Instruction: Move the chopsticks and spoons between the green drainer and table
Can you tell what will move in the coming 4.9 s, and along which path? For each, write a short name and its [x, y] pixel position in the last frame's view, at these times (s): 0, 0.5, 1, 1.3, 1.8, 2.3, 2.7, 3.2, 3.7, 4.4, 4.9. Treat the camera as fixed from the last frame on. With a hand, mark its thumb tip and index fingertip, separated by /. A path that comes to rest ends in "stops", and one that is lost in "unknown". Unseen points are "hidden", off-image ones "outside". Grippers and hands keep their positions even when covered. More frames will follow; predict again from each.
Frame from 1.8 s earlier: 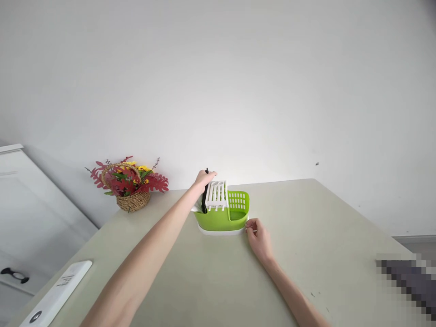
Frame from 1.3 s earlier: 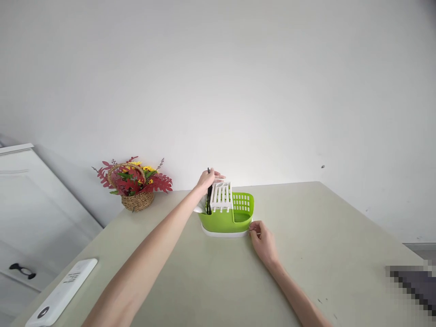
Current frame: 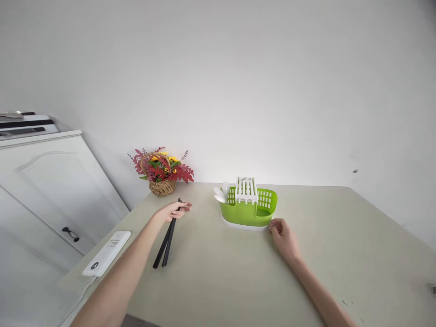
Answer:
bunch of black chopsticks: [168, 236] [173, 244] [170, 256] [161, 249] [160, 241] [164, 237] [165, 236] [167, 244] stops
left hand: [190, 201]/[192, 203] [195, 210]/[194, 211] [191, 217]/[190, 215] [191, 218]/[192, 217] [187, 220]/[187, 217] [187, 218]/[187, 215] [188, 218]/[187, 215] [193, 217]/[190, 210] [219, 202]/[213, 182] [231, 193]/[233, 185] [232, 191]/[232, 191]

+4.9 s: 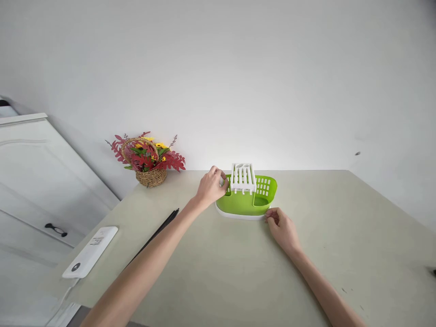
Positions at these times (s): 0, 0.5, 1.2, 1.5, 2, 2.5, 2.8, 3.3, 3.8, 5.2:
bunch of white spoons: hidden hidden hidden [223, 180] [199, 160] [179, 204] [180, 228] [179, 239] [179, 244] [177, 253]
left hand: [225, 180]/[226, 180] [226, 181]/[226, 184] [227, 172]/[224, 181] [221, 155]/[219, 164] [191, 144]/[195, 150] [188, 186]/[185, 192] [195, 208]/[190, 214] [195, 220]/[189, 226] [197, 225]/[190, 231] [201, 220]/[200, 218]

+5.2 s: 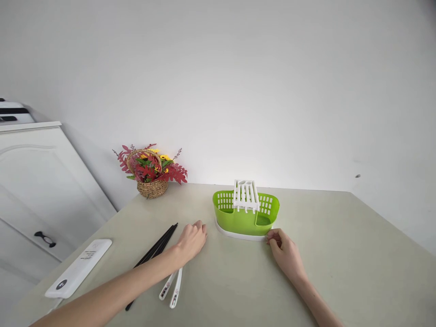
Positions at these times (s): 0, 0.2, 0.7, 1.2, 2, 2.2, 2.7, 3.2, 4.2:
bunch of white spoons: [175, 273] [182, 263] stops
green and white utensil drainer: [245, 213] [245, 213] [245, 213] [227, 201] [191, 198] [190, 198] [193, 196] stops
left hand: [202, 237]/[201, 234] [206, 229]/[200, 224] [262, 211]/[254, 190] [233, 194]/[236, 183] [189, 188]/[193, 180] [188, 189]/[192, 180] [236, 231]/[240, 217] [261, 267]/[262, 275] [263, 276]/[248, 273]
right hand: [272, 241]/[269, 240] [272, 240]/[269, 240] [272, 240]/[268, 239] [272, 240]/[268, 239] [271, 241]/[268, 240] [272, 241]/[268, 240] [271, 241]/[268, 240] [270, 242]/[267, 246] [267, 257]/[268, 261]

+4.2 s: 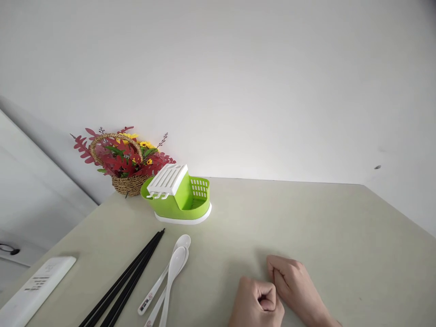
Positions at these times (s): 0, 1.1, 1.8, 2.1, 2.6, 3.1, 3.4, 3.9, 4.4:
bunch of black chopsticks: [129, 277] [129, 277] [129, 277] [129, 277] [129, 277] [129, 277] [129, 277] [129, 277] [127, 289]
left hand: [278, 308]/[258, 308] [281, 315]/[264, 314] [283, 320]/[265, 316] [285, 320]/[266, 316] outside outside outside outside/[113, 320] outside/[94, 308]
right hand: [277, 274]/[279, 281] [282, 277]/[282, 283] stops

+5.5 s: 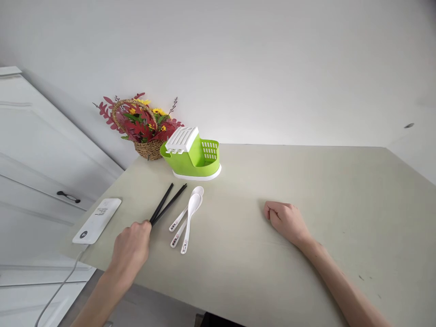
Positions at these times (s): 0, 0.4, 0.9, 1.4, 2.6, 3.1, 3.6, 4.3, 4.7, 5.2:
bunch of black chopsticks: [157, 213] [157, 214] [157, 215] [157, 214] [149, 216] [147, 212] [190, 213] [271, 214] [268, 223] [267, 223]
left hand: [141, 235]/[145, 241] [138, 237]/[146, 240] [140, 239]/[148, 234] [143, 239]/[150, 224] [140, 235]/[143, 220] [146, 231]/[146, 220] unknown
right hand: [274, 214]/[271, 220] [275, 215]/[272, 220] [275, 215]/[272, 220] [275, 215]/[272, 220] [274, 214]/[271, 220] [274, 215]/[271, 220] [266, 214]/[259, 214] [266, 205]/[258, 205] [263, 199]/[262, 217] [261, 196]/[262, 216]

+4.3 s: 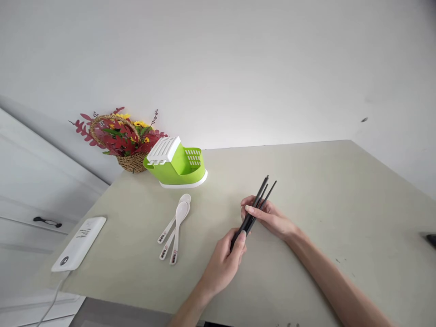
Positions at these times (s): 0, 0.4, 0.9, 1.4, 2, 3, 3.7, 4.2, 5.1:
bunch of black chopsticks: [251, 216] [250, 225] [248, 225] [245, 223] [243, 226] [239, 234] stops
bunch of white spoons: [175, 227] [175, 227] [175, 227] [175, 227] [175, 227] [175, 227] [175, 227] [178, 225] [227, 215]
left hand: [244, 233]/[251, 240] [253, 249]/[253, 255] [247, 255]/[244, 228] [253, 254]/[249, 225] [248, 252]/[247, 224] [248, 252]/[232, 222] [187, 228]/[167, 216] [184, 231]/[177, 235] [225, 224]/[228, 228]
right hand: [246, 208]/[241, 208] [244, 202]/[246, 219] [243, 200]/[246, 218] [237, 201]/[238, 216] [239, 202]/[237, 203] [243, 201]/[248, 186] [242, 201]/[246, 186] [241, 201]/[246, 187] [263, 190]/[249, 181]

